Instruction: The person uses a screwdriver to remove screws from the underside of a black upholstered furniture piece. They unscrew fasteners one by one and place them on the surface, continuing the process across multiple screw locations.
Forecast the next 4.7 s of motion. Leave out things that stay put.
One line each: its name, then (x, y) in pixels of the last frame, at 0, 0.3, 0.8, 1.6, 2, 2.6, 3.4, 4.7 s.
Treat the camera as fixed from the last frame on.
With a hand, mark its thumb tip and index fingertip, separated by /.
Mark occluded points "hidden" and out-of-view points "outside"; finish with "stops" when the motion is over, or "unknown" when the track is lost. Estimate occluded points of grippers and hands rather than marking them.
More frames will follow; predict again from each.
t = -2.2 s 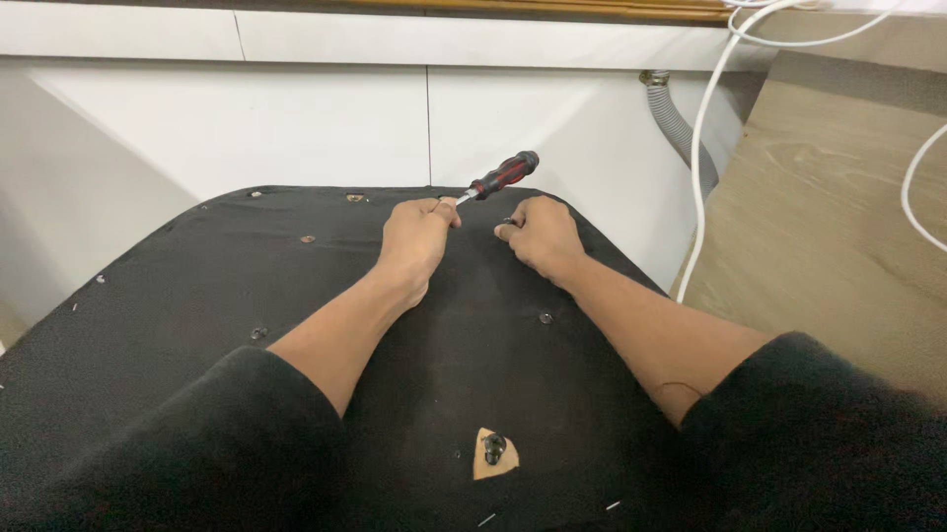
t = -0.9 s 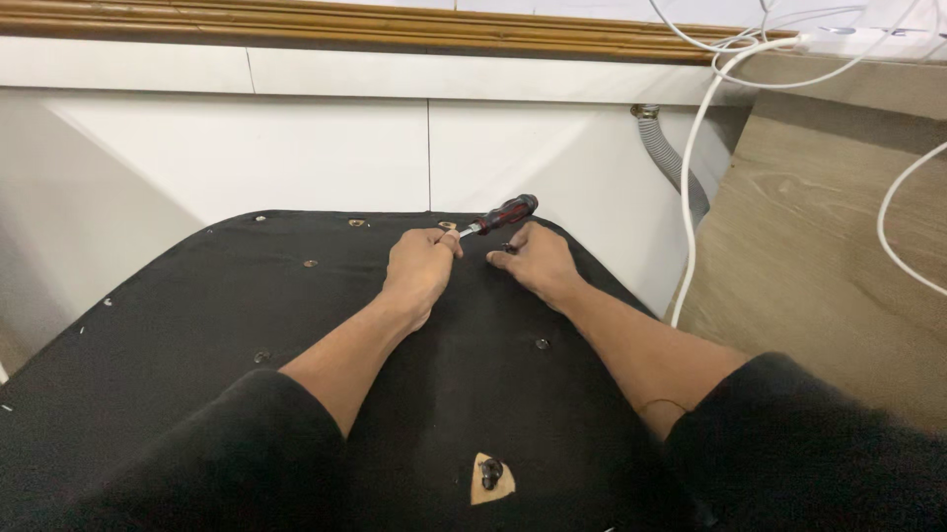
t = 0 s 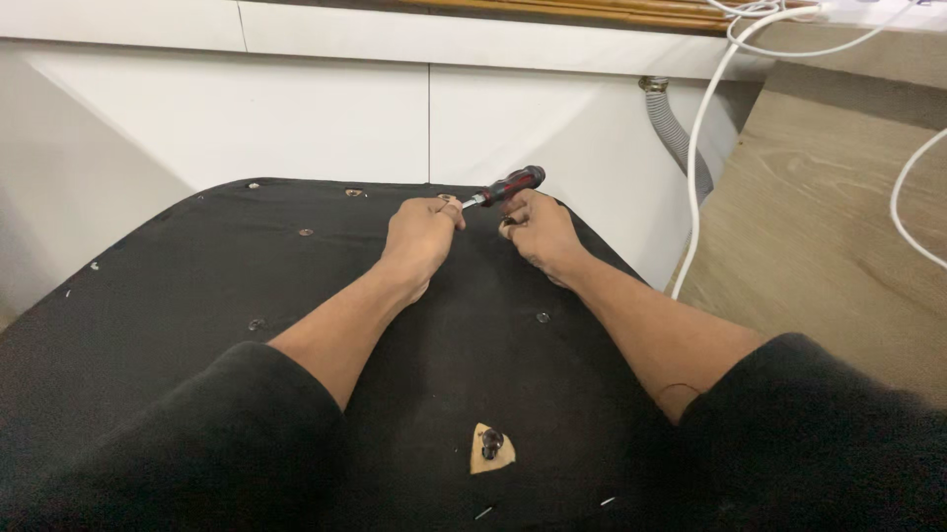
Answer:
red and black screwdriver: (494, 194) (486, 183) (482, 192) (478, 191) (478, 191) (481, 194) (481, 196) (482, 142)
black bolt: (511, 222) (512, 222) (516, 221) (517, 220) (517, 218) (518, 217) (515, 220) (461, 261)
left hand: (455, 205)/(461, 239) (451, 198)/(457, 230) (448, 203)/(452, 235) (443, 202)/(449, 235) (443, 202)/(450, 234) (446, 203)/(450, 233) (447, 205)/(452, 235) (444, 179)/(450, 202)
right hand: (505, 231)/(508, 212) (496, 235)/(521, 235) (509, 233)/(508, 220) (503, 230)/(514, 230) (508, 230)/(511, 211) (500, 228)/(521, 234) (495, 232)/(522, 240) (437, 232)/(434, 212)

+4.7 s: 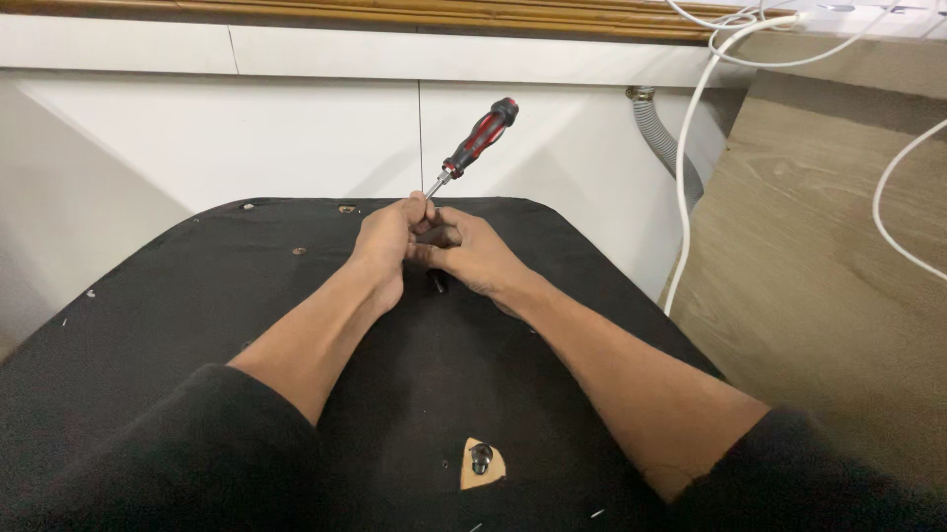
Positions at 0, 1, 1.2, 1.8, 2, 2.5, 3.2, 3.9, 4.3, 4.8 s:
red and black screwdriver: (459, 160) (449, 146) (431, 137) (464, 169) (454, 167) (445, 170) (439, 165) stops
left hand: (422, 197)/(429, 220) (436, 201)/(452, 206) (430, 195)/(443, 210) (447, 201)/(450, 233) (441, 199)/(443, 231) (434, 198)/(440, 228) (428, 198)/(434, 228) stops
right hand: (417, 251)/(414, 230) (491, 229)/(495, 222) (491, 225)/(493, 218) (481, 235)/(492, 229) (481, 237)/(498, 240) (480, 245)/(503, 249) (482, 242)/(494, 247) (480, 239)/(483, 240) (481, 240)/(493, 243) (478, 240)/(504, 244)

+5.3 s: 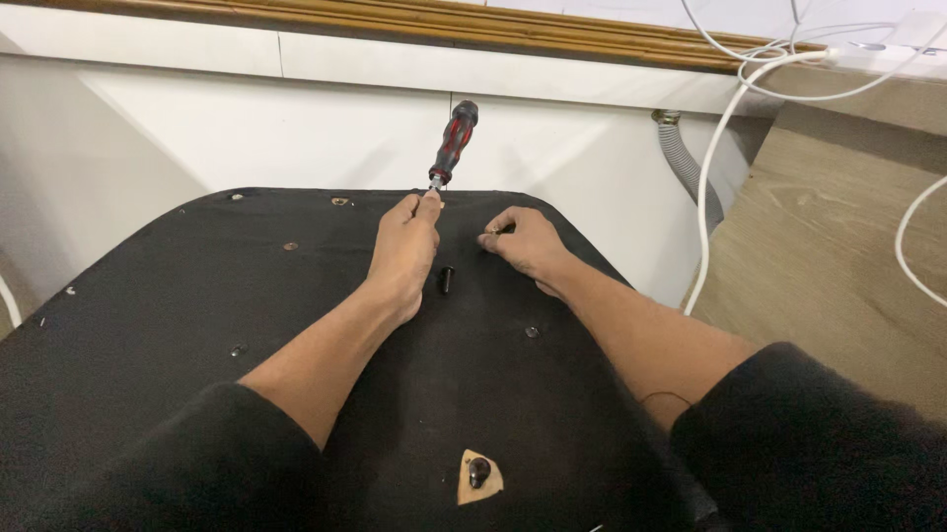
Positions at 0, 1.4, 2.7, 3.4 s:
right hand: (481, 242)/(490, 240) (476, 243)/(503, 247) (479, 229)/(500, 242) (497, 221)/(507, 240)

